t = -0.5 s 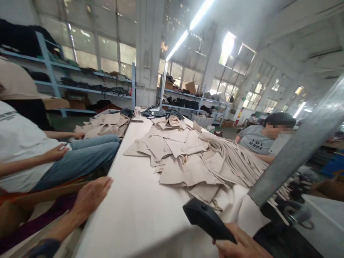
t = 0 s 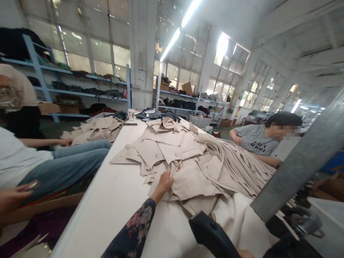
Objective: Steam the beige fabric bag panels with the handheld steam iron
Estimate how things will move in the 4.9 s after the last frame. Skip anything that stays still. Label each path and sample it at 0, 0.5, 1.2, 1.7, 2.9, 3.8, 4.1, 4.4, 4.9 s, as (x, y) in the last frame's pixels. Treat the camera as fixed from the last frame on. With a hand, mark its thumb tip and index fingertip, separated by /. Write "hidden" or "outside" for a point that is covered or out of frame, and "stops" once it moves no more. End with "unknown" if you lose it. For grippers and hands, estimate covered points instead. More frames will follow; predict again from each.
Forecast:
black handheld steam iron: hidden outside (148, 206) (183, 224) (198, 199) (195, 203) (192, 187) (227, 216) outside
beige fabric bag panel: (191, 181) (156, 228) (148, 244) (152, 232) (158, 236) (158, 211) (158, 210) (153, 234) (152, 227)
left hand: (171, 179)/(174, 177) (120, 240)/(125, 230) (128, 218)/(139, 194) (127, 220)/(139, 197) (156, 221)/(162, 206) (153, 220)/(161, 209) (153, 219)/(161, 210) (158, 219)/(162, 212) (159, 218)/(162, 211)

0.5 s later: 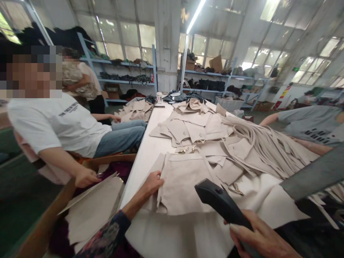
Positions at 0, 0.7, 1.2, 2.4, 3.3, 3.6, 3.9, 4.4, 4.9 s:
black handheld steam iron: (221, 204) (182, 164) (210, 179) (223, 168) (219, 170) (217, 159) (251, 182) (242, 215) (240, 216)
beige fabric bag panel: (185, 183) (181, 190) (183, 184) (186, 190) (185, 175) (186, 174) (182, 187) (182, 183) (182, 183)
left hand: (163, 181)/(165, 177) (168, 170)/(174, 157) (167, 171)/(173, 160) (185, 179)/(190, 171) (182, 178)/(188, 174) (183, 178)/(188, 174) (187, 177)/(189, 174) (188, 177)/(190, 174) (159, 169)/(157, 166)
right hand: (228, 223)/(228, 230) (178, 160)/(180, 167) (210, 187)/(211, 193) (216, 167)/(220, 173) (215, 171)/(218, 176) (212, 156)/(215, 161) (246, 182)/(247, 189) (237, 214)/(242, 226) (240, 227)/(249, 248)

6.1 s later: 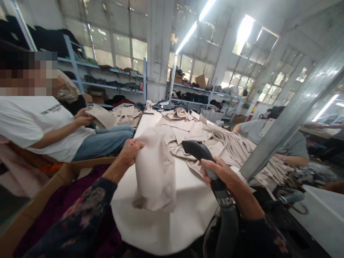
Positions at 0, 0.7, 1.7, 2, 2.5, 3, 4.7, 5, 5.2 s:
black handheld steam iron: (203, 156) (208, 189) (194, 179) (182, 185) (190, 162) (175, 160) hidden (190, 175) (194, 175)
beige fabric bag panel: (155, 171) (151, 174) (149, 173) (149, 173) (149, 174) (153, 181) (64, 199) (96, 172) (134, 168)
left hand: (148, 145)/(150, 141) (163, 194)/(166, 190) (162, 189)/(167, 184) (161, 190)/(167, 184) (161, 171)/(163, 172) (160, 157)/(164, 158) (40, 158)/(47, 150) (126, 158)/(137, 148) (153, 175)/(161, 168)
right hand: (200, 159)/(200, 165) (208, 199)/(214, 213) (195, 188)/(200, 196) (182, 193)/(187, 197) (187, 167)/(191, 176) (173, 166)/(176, 172) unknown

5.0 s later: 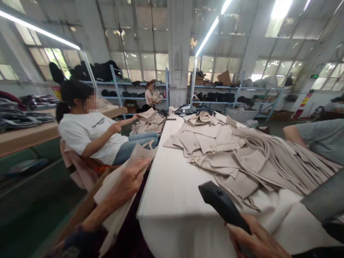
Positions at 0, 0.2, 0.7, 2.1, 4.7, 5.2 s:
black handheld steam iron: (223, 204) (228, 206) (203, 197) (215, 201) hidden hidden
beige fabric bag panel: (123, 190) (156, 183) (154, 192) (158, 186) hidden hidden
left hand: (150, 175)/(160, 163) (176, 192)/(185, 184) (180, 196)/(185, 197) (169, 179)/(171, 176) (176, 152)/(174, 153) (188, 143)/(188, 145)
right hand: (226, 220)/(230, 235) (230, 222)/(239, 242) (200, 203)/(205, 212) (216, 208)/(217, 213) unknown

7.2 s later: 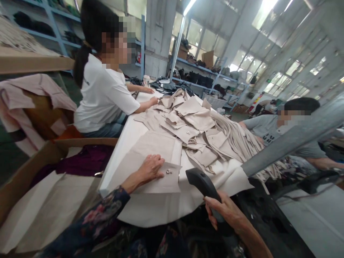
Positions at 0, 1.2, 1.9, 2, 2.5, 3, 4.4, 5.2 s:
black handheld steam iron: (204, 186) (175, 171) (176, 164) (178, 158) (177, 163) (181, 149) (195, 200) (234, 212)
beige fabric bag panel: (153, 163) (139, 153) (138, 154) (139, 153) (149, 150) (152, 163) (166, 223) (127, 134)
left hand: (163, 172)/(165, 164) (155, 174)/(161, 169) (155, 174)/(161, 169) (155, 174)/(160, 170) (158, 130)/(157, 133) (163, 135)/(164, 139) (175, 175)/(179, 171) (185, 126)/(184, 132)
right hand: (204, 196)/(209, 210) (172, 175)/(176, 183) (172, 169)/(177, 176) (173, 164)/(178, 172) (178, 172)/(180, 174) (181, 159)/(183, 165) (205, 236)/(205, 230) (234, 235)/(238, 245)

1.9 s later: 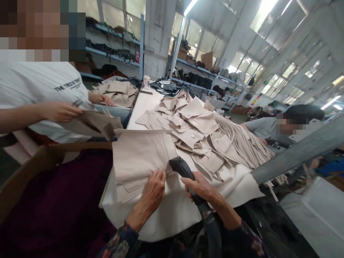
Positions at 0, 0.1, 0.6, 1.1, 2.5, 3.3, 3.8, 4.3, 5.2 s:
black handheld steam iron: (185, 173) (187, 166) (186, 172) (191, 158) (218, 225) (259, 234) (231, 233) (198, 185) (189, 166)
beige fabric bag panel: (142, 161) (144, 160) (153, 158) (159, 175) (178, 242) (139, 148) (154, 173) (145, 171) (141, 167)
left hand: (161, 183)/(166, 176) (160, 183)/(165, 178) (162, 134)/(162, 138) (170, 141)/(171, 145) (190, 191)/(192, 185) (201, 135)/(199, 141) (174, 173)/(172, 168) (167, 164)/(169, 162) (166, 176)/(168, 176)
right hand: (181, 179)/(186, 187) (182, 174)/(187, 182) (188, 182)/(188, 183) (192, 170)/(194, 176) outside outside outside (198, 195)/(200, 200) (188, 173)/(194, 181)

